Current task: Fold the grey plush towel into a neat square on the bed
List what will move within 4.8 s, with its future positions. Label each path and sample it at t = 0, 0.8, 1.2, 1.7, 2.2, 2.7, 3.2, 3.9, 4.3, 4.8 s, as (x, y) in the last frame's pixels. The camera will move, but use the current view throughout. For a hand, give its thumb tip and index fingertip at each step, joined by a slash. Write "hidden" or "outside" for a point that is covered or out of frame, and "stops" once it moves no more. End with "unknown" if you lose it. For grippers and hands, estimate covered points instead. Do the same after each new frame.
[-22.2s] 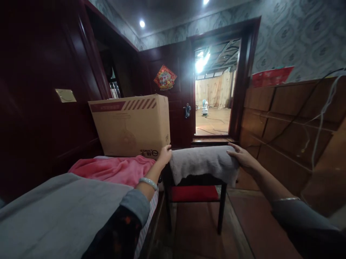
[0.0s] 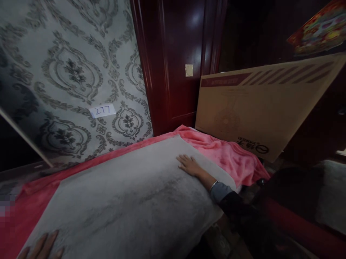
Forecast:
large grey plush towel: (135, 198) (133, 208) (140, 205) (139, 206) (143, 206) (144, 205) (145, 207) (141, 208) (131, 209) (127, 201)
right hand: (181, 163)/(180, 155) (188, 174)/(188, 166) (158, 202)/(155, 189) (179, 188)/(177, 178) (162, 199)/(160, 186) (153, 193)/(151, 181) (96, 257)/(88, 240) (87, 230)/(84, 218) outside (67, 211)/(64, 203)

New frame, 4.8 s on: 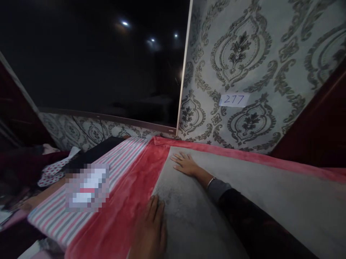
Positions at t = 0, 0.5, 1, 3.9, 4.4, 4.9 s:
large grey plush towel: (238, 212) (232, 205) (268, 250) (231, 212) (238, 215) (270, 247)
left hand: (160, 221)/(164, 203) (158, 221)/(164, 202) (162, 214)/(164, 200) unknown
right hand: (173, 167)/(170, 159) (173, 155)/(172, 150) (208, 205)/(204, 187) unknown

